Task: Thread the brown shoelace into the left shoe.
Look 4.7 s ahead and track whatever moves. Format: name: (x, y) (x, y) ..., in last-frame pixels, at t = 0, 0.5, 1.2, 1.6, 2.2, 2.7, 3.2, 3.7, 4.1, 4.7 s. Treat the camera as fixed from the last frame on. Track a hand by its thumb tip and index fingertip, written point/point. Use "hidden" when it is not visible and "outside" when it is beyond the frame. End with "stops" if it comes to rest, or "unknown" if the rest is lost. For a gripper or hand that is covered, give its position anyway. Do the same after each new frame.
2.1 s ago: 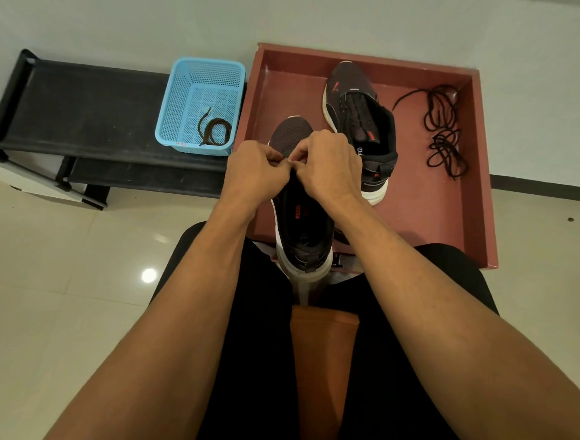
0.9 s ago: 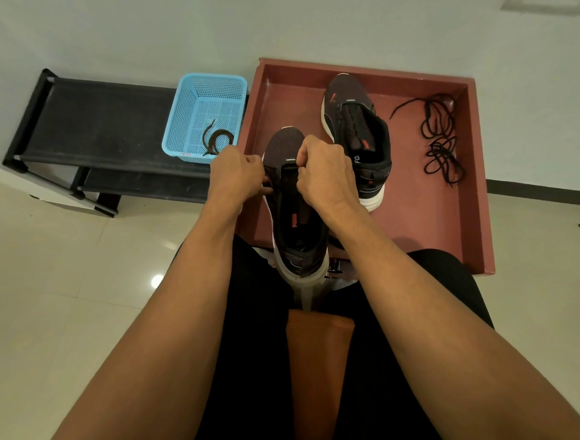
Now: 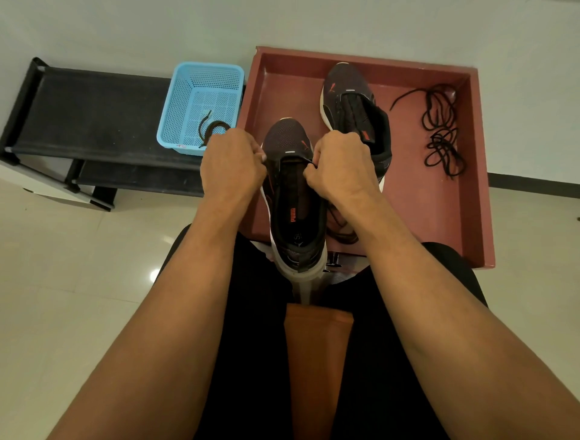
brown shoelace: (268, 157) (280, 156) (265, 150) (259, 150) (279, 154) (280, 152) (255, 149) (275, 153) (266, 150) (278, 140)
left hand: (253, 152)/(254, 152) (274, 154)/(278, 140) (259, 153)/(267, 142) (233, 146)/(235, 144) (269, 150)/(271, 148) (278, 153)/(280, 147) (241, 148)/(241, 145) (271, 149)/(270, 150) (265, 142)/(251, 162) (283, 93)/(296, 108)
right hand: (312, 164)/(318, 162) (314, 165)/(317, 165) (316, 161)/(320, 160) (317, 161)/(320, 159) (318, 160)/(321, 158) (315, 158)/(320, 156) (320, 155)/(323, 155) (315, 156)/(320, 155) (313, 155)/(320, 157) (304, 150)/(287, 138)

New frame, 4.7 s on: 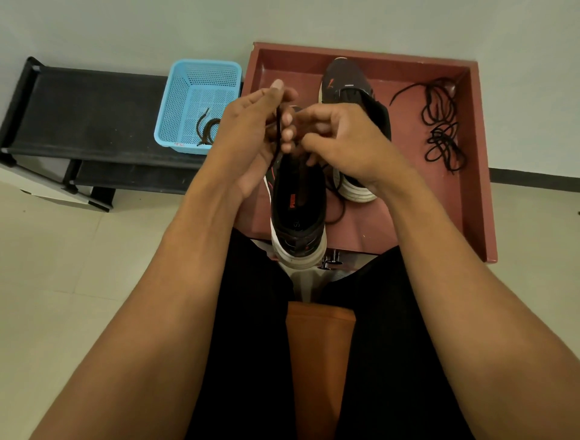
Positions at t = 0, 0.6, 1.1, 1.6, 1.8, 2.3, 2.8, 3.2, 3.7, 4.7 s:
brown shoelace: (277, 136) (278, 139) (281, 140) (291, 123) (298, 125) (300, 122) (300, 148) (301, 151) stops
left hand: (282, 87)/(295, 103) (239, 105)/(253, 105) (248, 121)/(238, 108) (276, 121)/(278, 127) (288, 129)/(293, 121) (296, 128)/(295, 126) (300, 148)/(297, 150) (298, 148)/(296, 149) (295, 151)/(295, 151) (296, 153)/(296, 153)
right hand: (304, 146)/(286, 134) (306, 124)/(306, 127) (316, 129)/(307, 122) (308, 126)/(306, 123) (307, 122)/(310, 122) (310, 108)/(312, 117) (312, 151)/(317, 143) (310, 152)/(315, 150) (306, 152)/(305, 153) (304, 150)/(301, 155)

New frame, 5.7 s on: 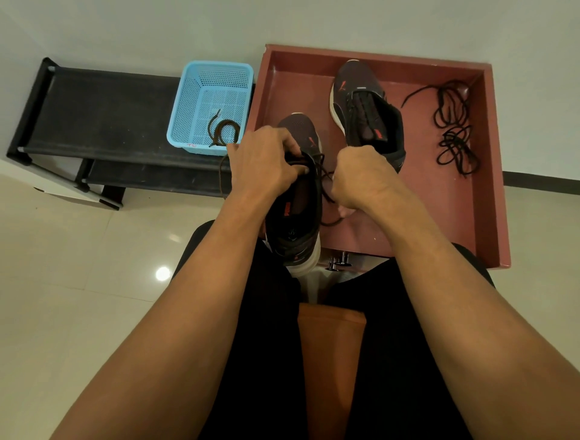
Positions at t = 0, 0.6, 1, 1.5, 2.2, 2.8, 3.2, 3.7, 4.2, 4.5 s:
brown shoelace: (324, 173) (302, 160) (304, 162) (302, 160) (303, 163) (326, 178) (313, 166) (322, 167) (316, 152) (310, 140)
left hand: (310, 164)/(296, 147) (285, 179)/(261, 174) (271, 179)/(256, 183) (279, 178)/(264, 176) (276, 181)/(265, 178) (275, 182)/(259, 179) (278, 182)/(263, 178) (279, 182)/(266, 181) (276, 184)/(264, 182) (309, 152)/(301, 125)
right hand: (341, 180)/(346, 182) (317, 159)/(317, 160) (344, 188)/(343, 183) (319, 158)/(316, 161) (320, 161)/(320, 160) (349, 231)/(355, 239) (325, 166)/(321, 169) (338, 161)/(329, 161) (329, 140)/(327, 152) (307, 120)/(316, 132)

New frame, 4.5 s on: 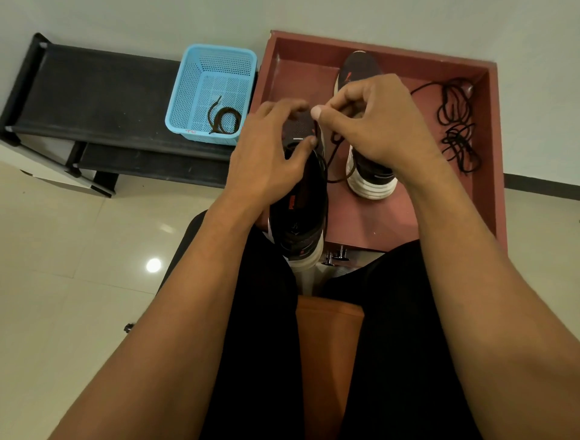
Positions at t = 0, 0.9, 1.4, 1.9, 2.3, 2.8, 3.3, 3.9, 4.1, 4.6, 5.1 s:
dark sneaker with white sole: (298, 192) (298, 192) (298, 192) (298, 192) (298, 192) (298, 185) (294, 189) (294, 190) (296, 188) (300, 185) (306, 183)
brown shoelace: (316, 129) (330, 107) (335, 93) (354, 105) (399, 142) (334, 146) (284, 152) (280, 148) (278, 147) (286, 148) (296, 146)
left hand: (315, 142)/(306, 114) (338, 111)/(335, 83) (315, 97)/(313, 106) (327, 128)/(325, 135) (365, 167)/(367, 158) (295, 156)/(269, 158) (281, 154)/(274, 145) (279, 149)/(275, 143) (273, 141)/(276, 147) (268, 141)/(276, 147) (288, 142)/(291, 138)
right hand: (315, 108)/(323, 121) (336, 100)/(337, 106) (369, 106)/(367, 101) (423, 69)/(424, 68) (453, 65)/(450, 54) (325, 112)/(321, 111) (288, 152)/(289, 153) (284, 149)/(283, 150) (285, 149)/(285, 144) (295, 158)/(300, 145) (298, 154)/(301, 141)

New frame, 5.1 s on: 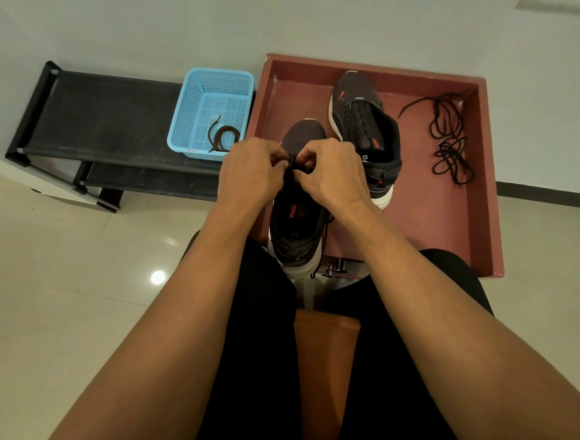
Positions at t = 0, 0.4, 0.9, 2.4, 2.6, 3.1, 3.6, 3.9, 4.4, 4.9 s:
left hand: (283, 160)/(286, 156) (261, 162)/(259, 162) (282, 166)/(282, 158) (256, 191)/(255, 182) (287, 165)/(288, 162) (258, 197)/(254, 183) (267, 178)/(264, 175) (270, 185)/(273, 180) (281, 161)/(284, 160) (272, 164)/(279, 162)
right hand: (293, 170)/(296, 159) (317, 174)/(325, 155) (309, 170)/(325, 153) (328, 175)/(337, 180) (327, 177)/(337, 180) (328, 175)/(337, 183) (329, 174)/(335, 184) (329, 174)/(335, 185) (336, 163)/(335, 166) (341, 167)/(341, 172)

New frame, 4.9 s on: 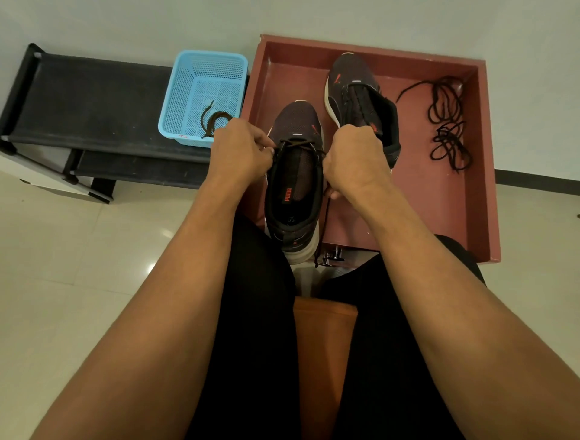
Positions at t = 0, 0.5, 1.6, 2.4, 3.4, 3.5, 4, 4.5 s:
brown shoelace: (295, 143) (301, 143) (319, 154) (288, 143) (303, 126) (298, 127) (300, 126) (294, 128)
left hand: (267, 149)/(274, 148) (290, 142)/(293, 143) (316, 182)/(318, 196) (270, 95)/(290, 115) (281, 155)/(279, 151) (280, 154)/(279, 151) (278, 155)/(280, 152) (281, 147)/(282, 153)
right hand: (338, 152)/(338, 157) (313, 133)/(324, 159) (335, 114)/(338, 127) (296, 180)/(296, 189) (294, 149)/(297, 141) (291, 149)/(294, 142) (291, 148)/(295, 146) (283, 152)/(292, 149)

